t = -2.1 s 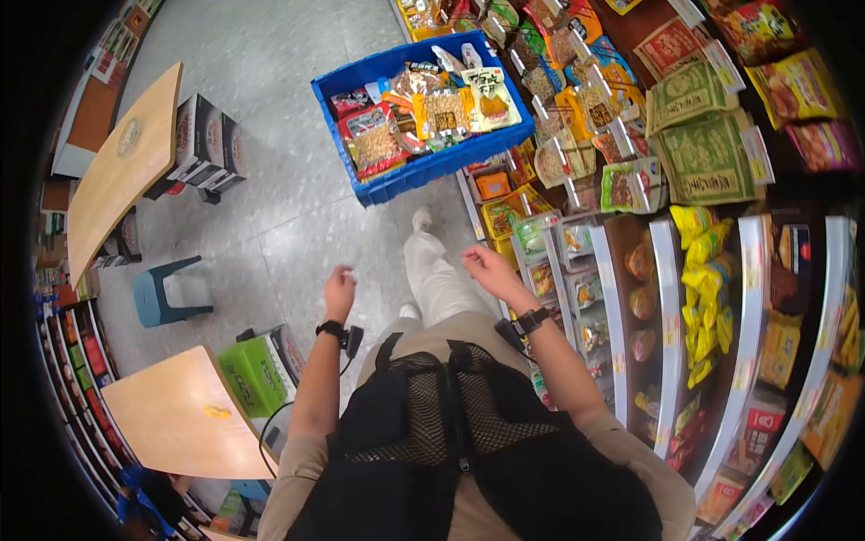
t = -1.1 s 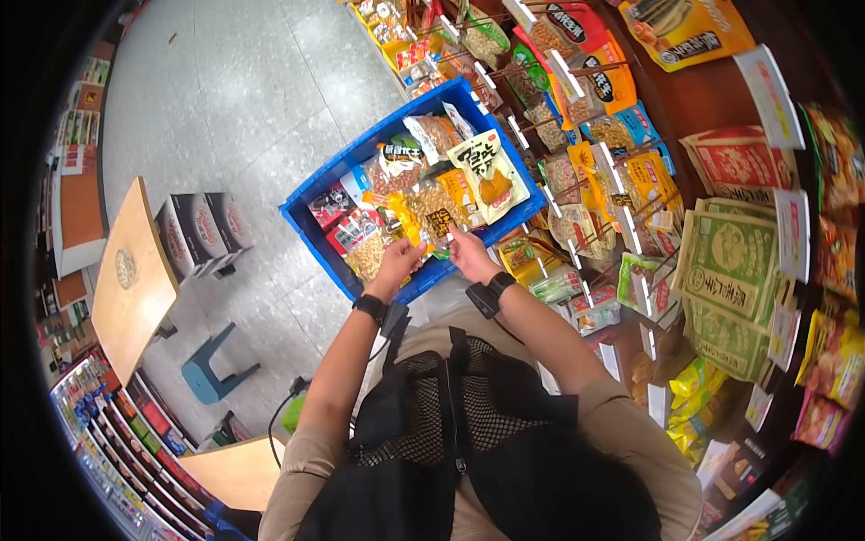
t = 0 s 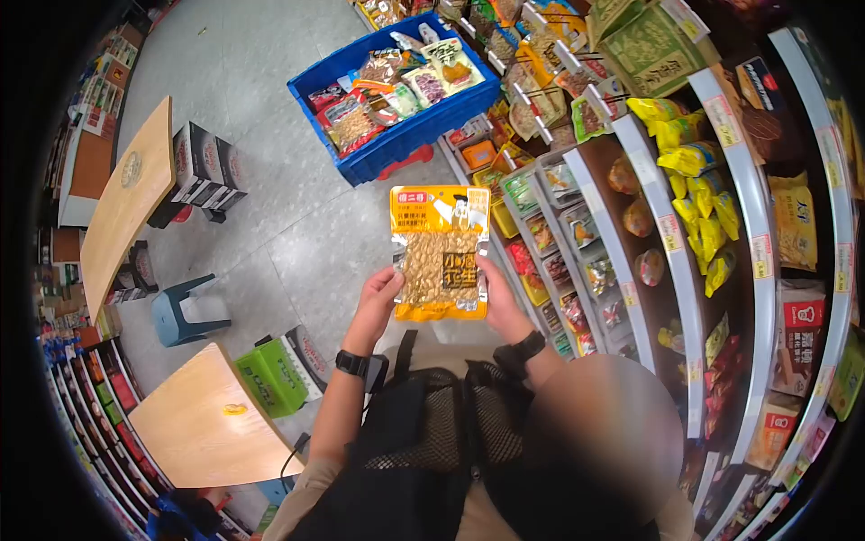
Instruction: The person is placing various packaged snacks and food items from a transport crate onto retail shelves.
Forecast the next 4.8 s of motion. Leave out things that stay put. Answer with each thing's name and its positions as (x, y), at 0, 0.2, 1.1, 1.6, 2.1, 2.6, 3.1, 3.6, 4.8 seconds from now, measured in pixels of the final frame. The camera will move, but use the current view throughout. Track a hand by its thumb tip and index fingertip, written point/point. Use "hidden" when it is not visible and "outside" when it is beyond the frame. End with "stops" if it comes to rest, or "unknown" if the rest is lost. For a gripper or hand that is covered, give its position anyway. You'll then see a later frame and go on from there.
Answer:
yellow peanut bag with clear window: (439, 253) (477, 277) (328, 261) (378, 216) (478, 91) (500, 57) (503, 57) (507, 60) (554, 43)
left hand: (403, 274)/(413, 269) (441, 301)/(450, 298) (296, 294)/(305, 295) (335, 234)/(345, 238) (437, 85)/(440, 89) (473, 47)/(471, 49) (474, 46)/(471, 49) (478, 50)/(477, 52) (394, 91)/(399, 99)
right hand: (479, 258)/(461, 256) (514, 286)/(498, 280) (359, 314)/(363, 314) (394, 234)/(394, 232) (498, 86)/(490, 86) (519, 58)/(511, 59) (524, 57)/(518, 58) (530, 58)/(520, 63) (442, 74)/(460, 59)

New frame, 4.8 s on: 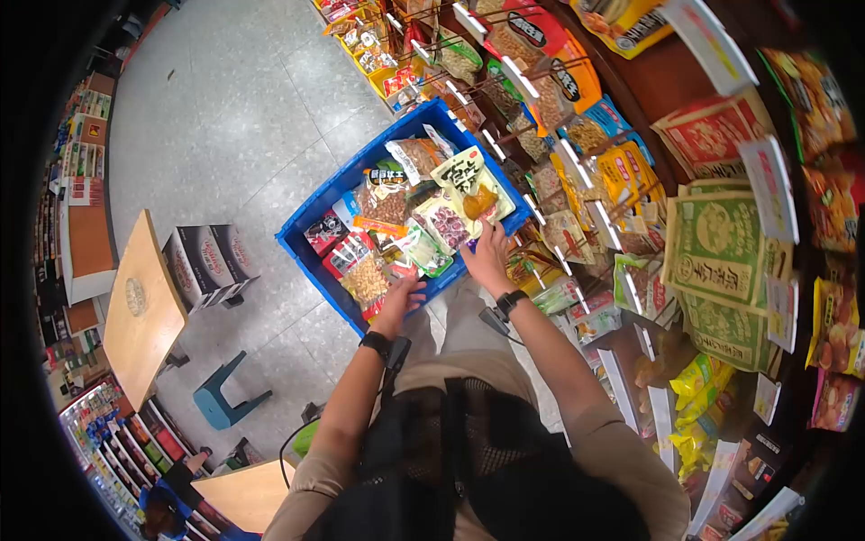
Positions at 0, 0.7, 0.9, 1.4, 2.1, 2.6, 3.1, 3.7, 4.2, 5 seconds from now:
cream snack pouch with black lettering: (472, 189) (390, 289) (372, 319) (371, 396) (247, 386) (191, 316) (142, 170) (182, 57) outside outside
left hand: (412, 279)/(419, 276) (369, 297)/(379, 292) (336, 337)/(349, 324) (384, 471)/(362, 445) (227, 435)/(214, 416) (156, 341)/(152, 326) (105, 180)/(106, 169) (142, 54)/(148, 45) outside outside
right hand: (467, 246)/(488, 218) (378, 343)/(379, 314) (398, 362)/(407, 334) (411, 460)/(405, 447) (234, 419)/(231, 412) (168, 324)/(165, 320) (122, 161)/(121, 159) (159, 46)/(160, 47) outside outside

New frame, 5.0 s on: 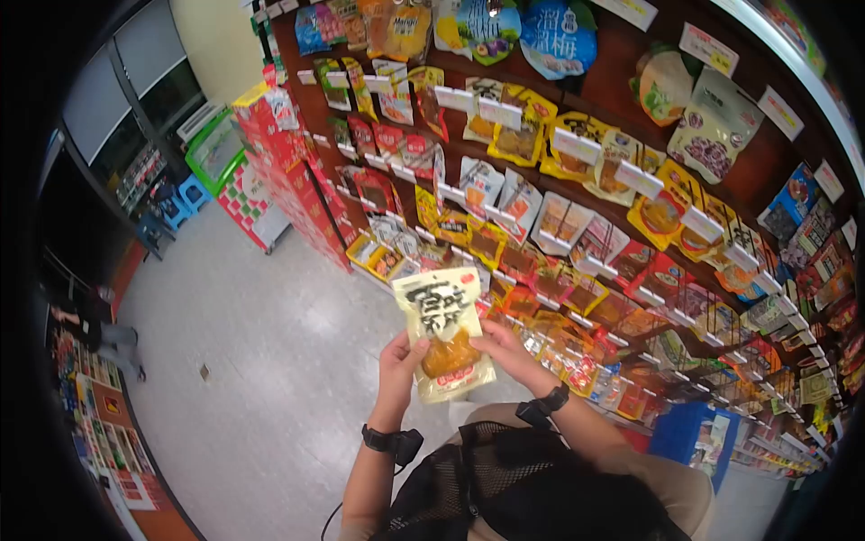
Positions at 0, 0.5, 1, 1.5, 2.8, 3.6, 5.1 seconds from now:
cream snack pouch with black lettering: (445, 334) (473, 207) (476, 176) (481, 172) (435, 163) (418, 156) (476, 118)
left hand: (425, 341)/(427, 327) (441, 176)/(450, 175) (431, 133)/(442, 135) (437, 132)/(448, 133) (438, 135)/(441, 130) (436, 157)/(437, 158) (452, 187)/(445, 177)
right hand: (471, 338)/(461, 328) (478, 180)/(472, 180) (467, 137)/(466, 142) (474, 137)/(473, 145) (479, 134)/(474, 140) (486, 138)/(482, 149) (484, 262)/(483, 256)

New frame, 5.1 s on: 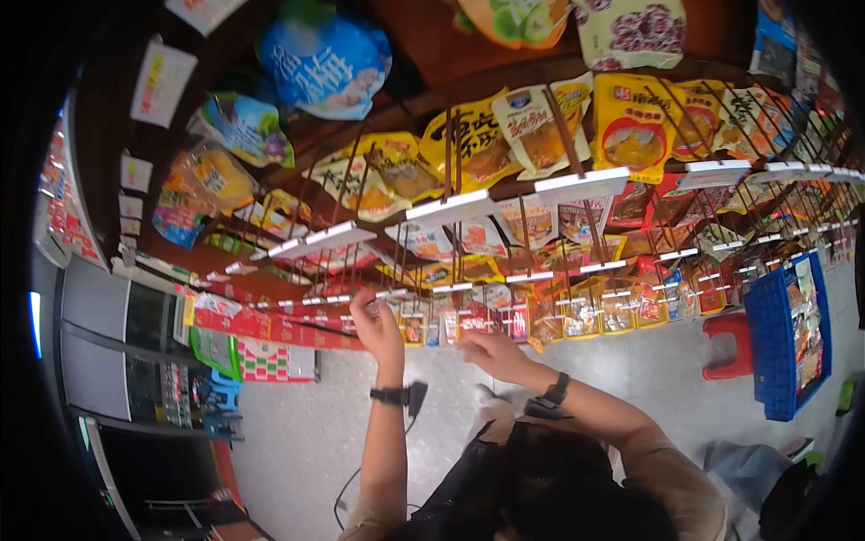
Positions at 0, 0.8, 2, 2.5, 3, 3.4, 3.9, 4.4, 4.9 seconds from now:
orange peanut bag with black oval label: hidden hidden (798, 336) (798, 336) (813, 345) (835, 359) hidden hidden hidden
left hand: (384, 303)/(371, 296) (477, 498)/(480, 496) (683, 506)/(677, 508) (816, 368)/(813, 365) (812, 369)/(806, 372) (837, 357)/(833, 352) unknown
right hand: (471, 356)/(466, 348) (614, 396)/(613, 395) (740, 524)/(736, 524) (803, 349)/(800, 351) (817, 355)/(814, 357) (839, 384)/(834, 380) unknown

